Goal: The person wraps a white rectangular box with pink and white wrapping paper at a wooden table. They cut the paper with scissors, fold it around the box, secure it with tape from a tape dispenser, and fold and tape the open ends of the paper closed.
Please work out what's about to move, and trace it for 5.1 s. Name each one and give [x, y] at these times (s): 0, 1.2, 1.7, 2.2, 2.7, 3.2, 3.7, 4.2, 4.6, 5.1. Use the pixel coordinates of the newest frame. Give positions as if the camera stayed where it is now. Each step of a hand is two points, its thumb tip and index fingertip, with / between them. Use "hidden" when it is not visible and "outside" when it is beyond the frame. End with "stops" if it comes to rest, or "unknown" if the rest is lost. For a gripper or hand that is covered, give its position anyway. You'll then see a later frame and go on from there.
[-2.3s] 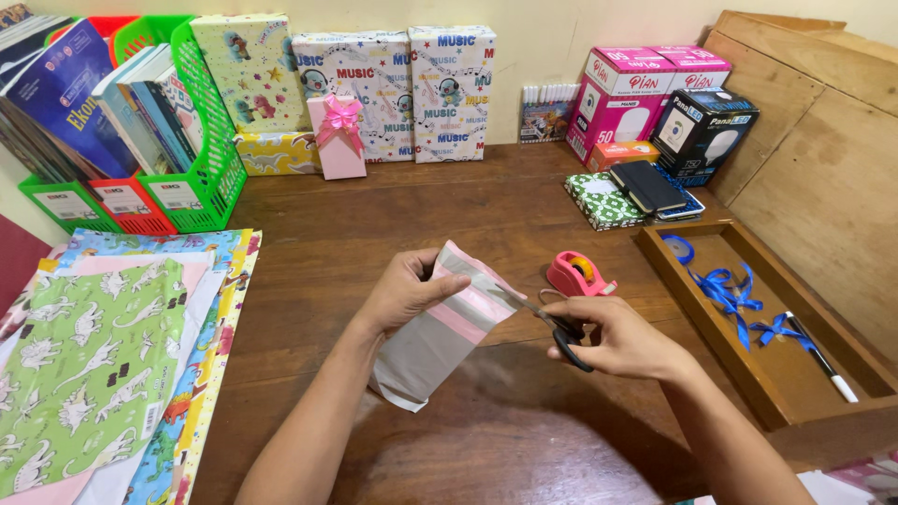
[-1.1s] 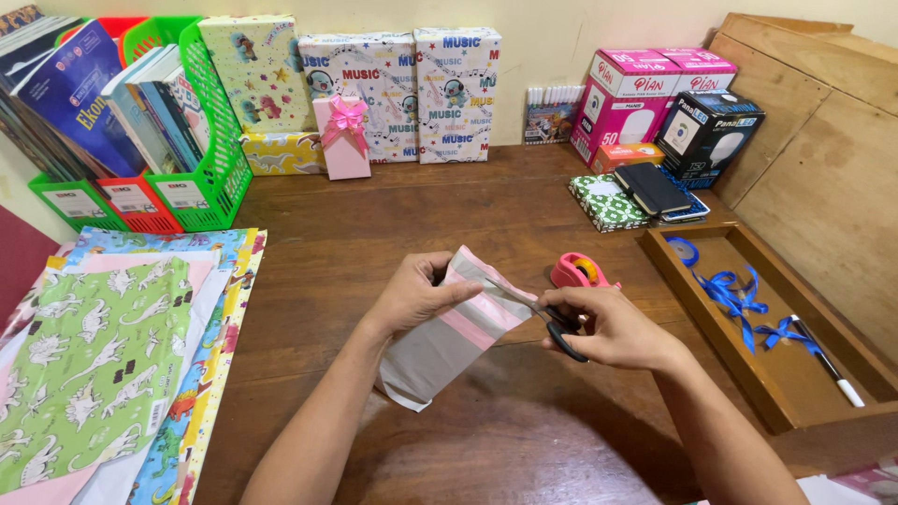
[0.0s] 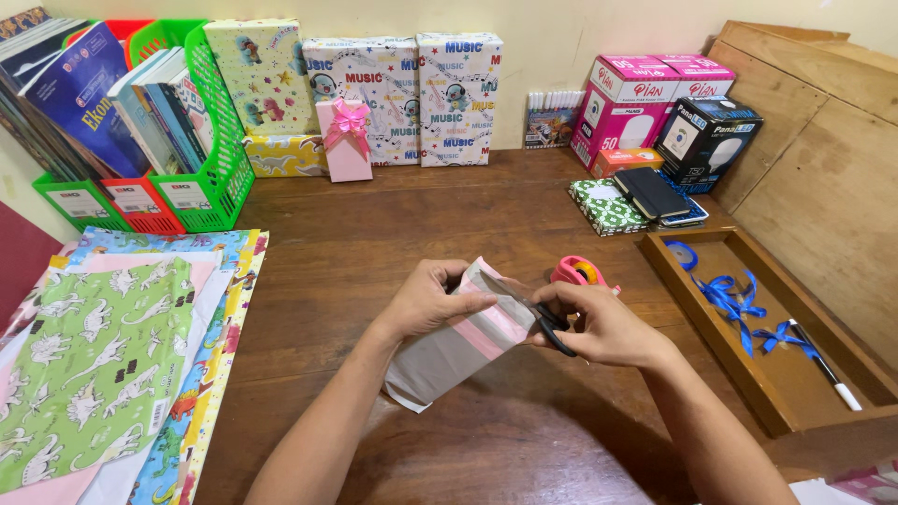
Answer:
box wrapped in pink and white paper: [456, 338] [451, 331] [384, 331] [401, 331] [400, 335] [410, 325] [403, 327] [410, 323] stops
black-handled scissors: [540, 316] [588, 335] [580, 353] [557, 344] [557, 344] [557, 344] [557, 344] [557, 344] [557, 344] hidden
thin pink paper offcut loop: hidden [499, 217] [499, 217] [499, 217] [472, 183] [481, 217] [582, 284] [543, 308] [478, 301] outside
thin pink paper offcut loop: [560, 304] [560, 304] [560, 304] [560, 304] [560, 304] [560, 304] [560, 304] [517, 329] [466, 309] outside
left hand: [491, 302]/[496, 287] [478, 327]/[482, 279] [403, 302]/[406, 277] [441, 338]/[412, 252] [442, 345]/[426, 259] [463, 355]/[462, 273] [500, 335]/[506, 297] [518, 341]/[539, 294] [476, 296]/[490, 305] [276, 491]/outside
right hand: [533, 342]/[528, 311] [591, 349]/[587, 324] [590, 383]/[588, 353] [510, 238]/[498, 216] [503, 215]/[494, 177] [499, 243]/[503, 240] [582, 327]/[578, 321] [543, 325]/[539, 319] [478, 320]/[470, 300] [481, 374]/[453, 364]

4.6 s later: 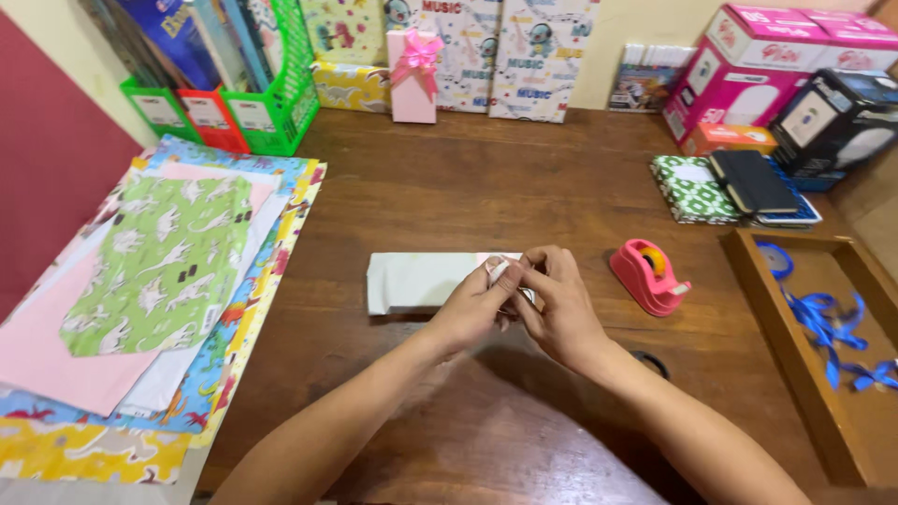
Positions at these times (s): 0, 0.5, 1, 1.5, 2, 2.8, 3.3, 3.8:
box wrapped in pink and white paper: [442, 282] [442, 282] [442, 282] [442, 282] [450, 281] [427, 272] [427, 272] [470, 241]
black-handled scissors: [647, 363] hidden hidden hidden hidden [647, 359] [836, 386] [846, 407]
thin pink paper offcut loop: [502, 274] [248, 458] hidden hidden hidden hidden hidden hidden
thin pink paper offcut loop: [502, 276] [269, 455] hidden hidden hidden hidden hidden hidden
left hand: [516, 264]/[529, 277] [295, 409]/[283, 445] [258, 409]/[256, 391] outside [475, 322]/[487, 237] [455, 305]/[459, 237] [453, 309]/[460, 236] [456, 283]/[476, 199]
right hand: [513, 290]/[508, 268] [507, 344]/[480, 328] [512, 339]/[485, 315] [546, 322]/[532, 298] [547, 291]/[561, 253] [648, 393]/[668, 342] [819, 386]/[851, 375] [500, 328]/[513, 279]

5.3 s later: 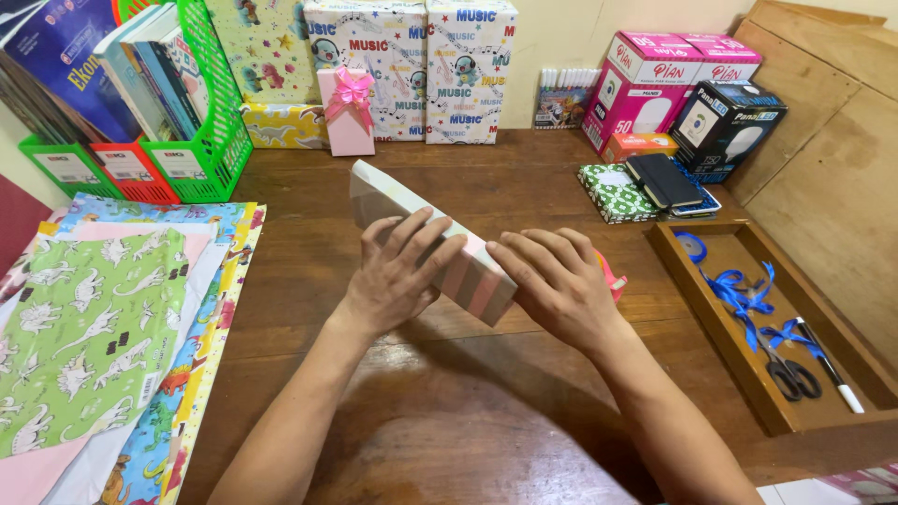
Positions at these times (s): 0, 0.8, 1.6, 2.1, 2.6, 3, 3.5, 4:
box wrapped in pink and white paper: [432, 243] [416, 229] [416, 242] [407, 231] [372, 228] [398, 236] [426, 236] [460, 287]
left hand: [436, 285]/[462, 238] [436, 256]/[441, 227] [434, 274]/[423, 211] [392, 219]/[396, 214] [336, 205]/[370, 216] [355, 211]/[400, 225] [372, 219]/[418, 234] [457, 286]/[428, 254]
right hand: [513, 277]/[497, 252] [526, 288]/[503, 275] [556, 266]/[552, 251] [465, 314]/[478, 233] [475, 292]/[483, 237] [474, 287]/[477, 252] [483, 275]/[485, 260] [507, 263]/[504, 258]

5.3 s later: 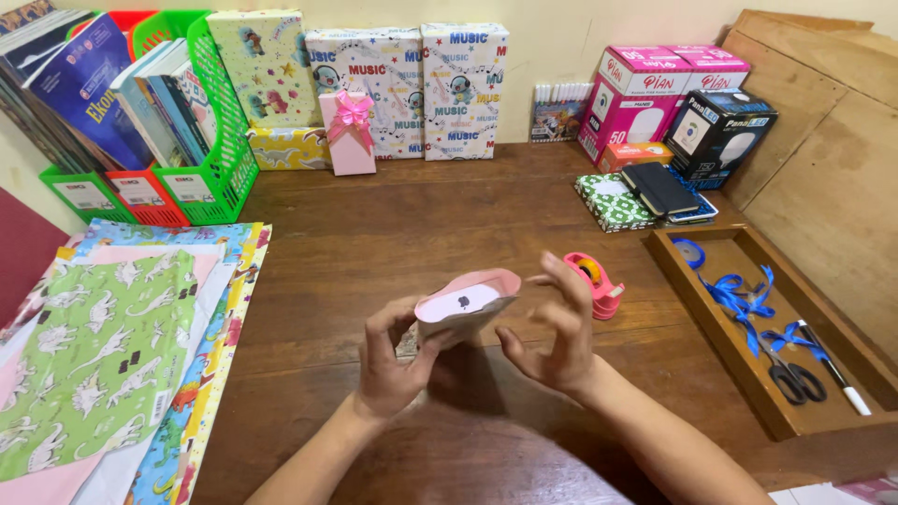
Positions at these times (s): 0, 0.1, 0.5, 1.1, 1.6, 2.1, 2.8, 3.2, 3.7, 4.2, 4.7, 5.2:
box wrapped in pink and white paper: [463, 314] [457, 313] [456, 327] [460, 297] [455, 283] [357, 240] [383, 254] [375, 248] [411, 296] [441, 305] [458, 329] [466, 367]
left hand: [446, 336]/[410, 304] [444, 334]/[402, 301] [450, 351]/[430, 302] [438, 300]/[436, 292] [445, 261]/[434, 258] [278, 205]/[299, 195] [305, 208]/[337, 194] [302, 207]/[325, 191] [382, 236]/[390, 238] [438, 263]/[431, 247] [466, 334]/[448, 298] [472, 386]/[461, 349]
right hand: [503, 327]/[528, 317] [495, 345]/[501, 342] [473, 338]/[460, 319] [493, 298]/[522, 248] [473, 262]/[464, 245] [474, 319]/[461, 231] [453, 298]/[444, 259] [456, 290]/[446, 253] [467, 343]/[456, 309] [466, 369]/[480, 302] [493, 332]/[523, 271] [476, 396]/[462, 363]

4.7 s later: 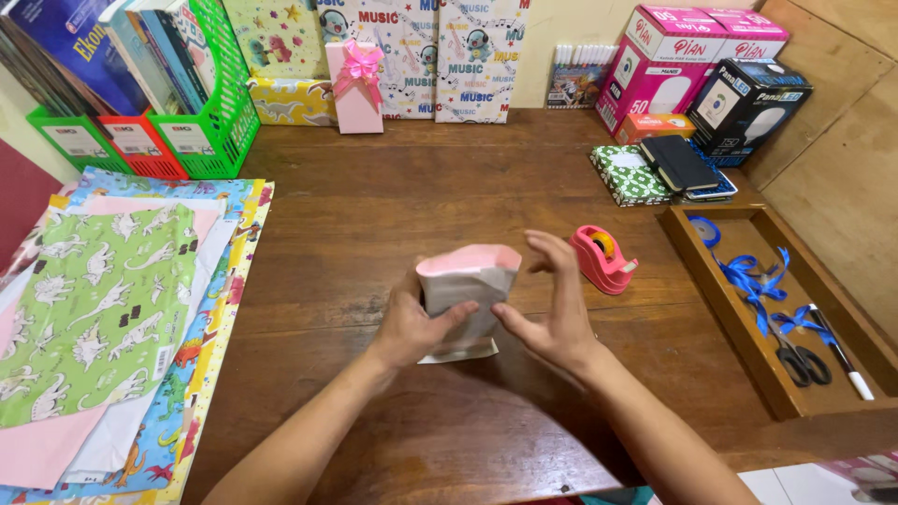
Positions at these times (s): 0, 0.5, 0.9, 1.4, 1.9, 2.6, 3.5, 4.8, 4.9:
box wrapped in pink and white paper: [464, 300] [473, 339] [477, 319] [482, 320] [463, 322] stops
left hand: [473, 306]/[456, 269] [477, 358]/[469, 321] [462, 313]/[462, 307] [467, 311]/[463, 315] [486, 287]/[482, 268] [493, 288]/[485, 281] [483, 281]/[490, 281] [487, 296]/[473, 277] [487, 296]/[471, 279]
right hand: [501, 306]/[537, 245] [482, 369]/[470, 335] [487, 369]/[477, 327] [500, 315]/[497, 289] [498, 298]/[508, 280] [501, 303]/[510, 293] [494, 304]/[503, 286] [505, 277]/[501, 281] [503, 275]/[503, 281]

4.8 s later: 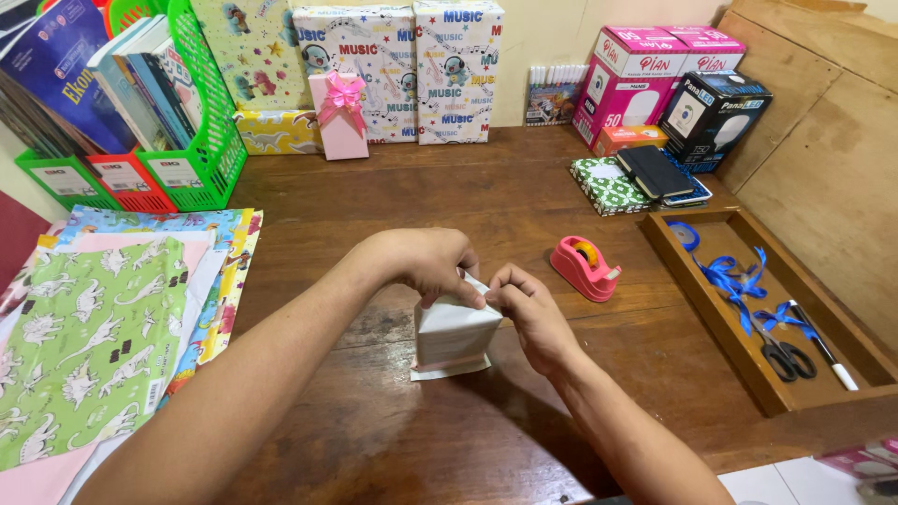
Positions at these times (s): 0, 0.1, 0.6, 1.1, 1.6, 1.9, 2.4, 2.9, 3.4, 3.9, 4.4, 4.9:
box wrapped in pink and white paper: [453, 330] [454, 329] [454, 329] [455, 327] [454, 329] [454, 326] [454, 311] [454, 311] [462, 317] stops
left hand: [478, 308]/[464, 291] [478, 308]/[462, 293] [478, 305]/[459, 294] [470, 277]/[461, 289] [464, 282]/[453, 276] [427, 229]/[416, 229] [489, 372]/[499, 322] [481, 366]/[483, 344] [476, 372]/[472, 352] [466, 372]/[460, 352] [434, 345]/[419, 318] [435, 336]/[435, 316]
right hand: [495, 289]/[492, 293] [493, 287]/[494, 293] [492, 294]/[486, 300] [491, 295]/[496, 301] [485, 298]/[492, 306] [485, 296]/[491, 305] [488, 297]/[490, 292] [517, 327]/[517, 298] [497, 343]/[490, 306] [489, 347]/[462, 302] [478, 348]/[448, 306] [480, 345]/[446, 306]

